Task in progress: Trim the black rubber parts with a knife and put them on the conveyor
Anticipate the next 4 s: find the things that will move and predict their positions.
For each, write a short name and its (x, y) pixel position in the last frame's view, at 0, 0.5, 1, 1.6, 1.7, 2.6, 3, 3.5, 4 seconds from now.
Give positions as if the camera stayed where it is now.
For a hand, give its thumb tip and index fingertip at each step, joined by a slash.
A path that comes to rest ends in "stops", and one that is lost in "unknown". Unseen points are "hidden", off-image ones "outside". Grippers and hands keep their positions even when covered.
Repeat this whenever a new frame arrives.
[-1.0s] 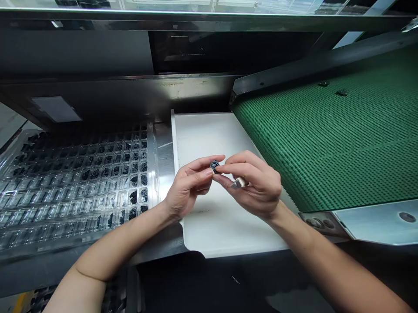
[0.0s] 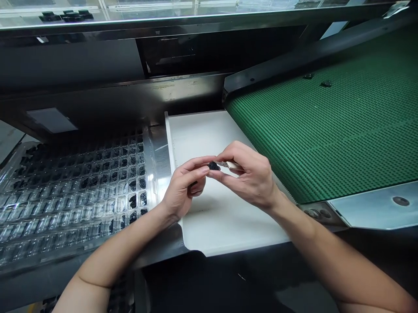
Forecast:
small trimming knife: (231, 166) (229, 165) (223, 164) (221, 165) (222, 165) (219, 165) (220, 164) (220, 165) (229, 164)
black rubber part: (213, 165) (207, 164) (202, 160) (202, 160) (203, 160) (202, 161) (203, 162) (202, 162) (206, 166)
left hand: (211, 167)/(216, 159) (206, 160)/(210, 157) (199, 155)/(204, 154) (200, 156)/(205, 156) (200, 156)/(205, 158) (201, 157)/(201, 160) (201, 157)/(201, 162) (202, 158)/(201, 162) (203, 158)/(208, 167)
right hand: (208, 171)/(217, 165) (212, 170)/(215, 164) (212, 164)/(210, 152) (212, 165)/(207, 149) (212, 164)/(206, 149) (212, 167)/(204, 153) (214, 166)/(204, 153) (214, 166)/(204, 153) (214, 165)/(213, 143)

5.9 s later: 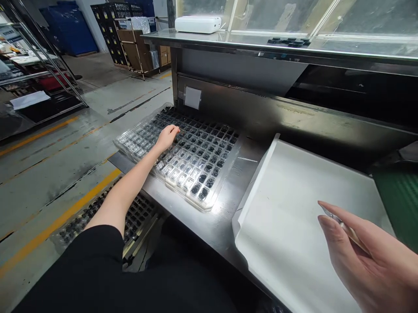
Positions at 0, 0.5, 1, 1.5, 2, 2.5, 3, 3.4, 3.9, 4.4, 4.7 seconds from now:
small trimming knife: hidden (336, 224) (297, 200) (282, 220) (322, 241) (318, 238) (321, 240) (322, 239) (319, 238) (328, 241) (327, 243)
left hand: (177, 128)/(179, 133) (180, 135)/(180, 138) (297, 111)/(303, 105) outside outside outside outside outside unknown

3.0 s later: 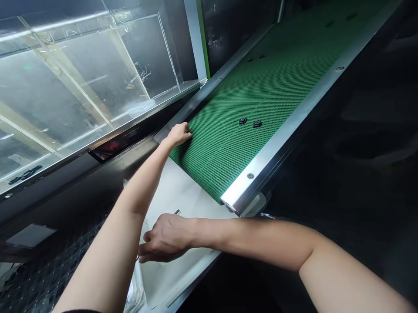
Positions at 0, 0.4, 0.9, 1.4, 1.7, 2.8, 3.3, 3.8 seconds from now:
black rubber part: (257, 124) (257, 124) (257, 124) (257, 124) (257, 124) (250, 129) (249, 130) (232, 130)
left hand: (188, 136)/(189, 132) (181, 122)/(177, 125) (183, 111)/(181, 121) (239, 120)/(233, 122) (241, 124)/(237, 125) (253, 129)/(245, 130) (253, 132)/(245, 131) (233, 133)/(228, 133)

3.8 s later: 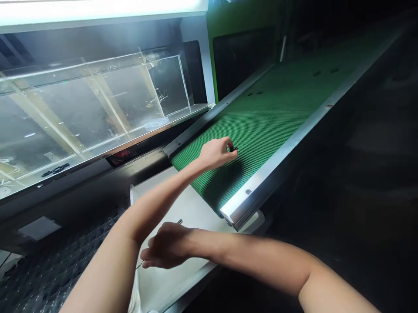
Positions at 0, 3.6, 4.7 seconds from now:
black rubber part: (233, 150) hidden (134, 251)

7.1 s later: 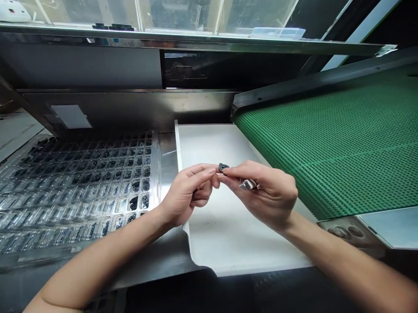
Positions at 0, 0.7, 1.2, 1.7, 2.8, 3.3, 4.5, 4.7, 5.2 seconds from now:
small trimming knife: (248, 184) (246, 190) (234, 167) (235, 174) (236, 174) (236, 175) (235, 176) (236, 174) (235, 178)
black rubber part: (223, 168) (218, 171) (214, 168) (213, 166) (214, 167) stops
left hand: (219, 167)/(218, 179) (220, 172)/(221, 170) (214, 167)/(218, 161) (213, 165)/(213, 160) (212, 166)/(213, 163) stops
right hand: (223, 177)/(221, 175) (224, 180)/(221, 179) (236, 166)/(222, 153) (223, 174)/(217, 155) (224, 175)/(216, 157) (224, 175)/(216, 159) (226, 175)/(218, 161) (229, 174)/(218, 162) (227, 177)/(219, 161)

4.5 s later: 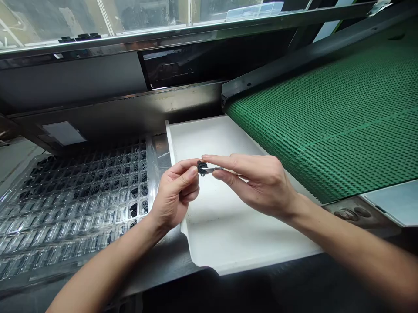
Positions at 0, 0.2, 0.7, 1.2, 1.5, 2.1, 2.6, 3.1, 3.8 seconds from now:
small trimming knife: (223, 171) (224, 170) (224, 173) (224, 172) (225, 173) (226, 162) (230, 171) stops
black rubber part: (202, 167) (203, 168) (203, 167) (203, 168) (203, 168) (205, 170) (209, 174) stops
left hand: (200, 167)/(202, 163) (201, 168)/(203, 163) (201, 166)/(203, 163) (201, 167)/(202, 164) (201, 167)/(203, 164) (204, 169)/(206, 167) (208, 172)/(209, 167) stops
right hand: (216, 172)/(204, 159) (218, 170)/(204, 159) (216, 173)/(204, 159) (217, 173)/(203, 160) (217, 173)/(203, 160) (226, 160)/(226, 177) (221, 166)/(223, 178) stops

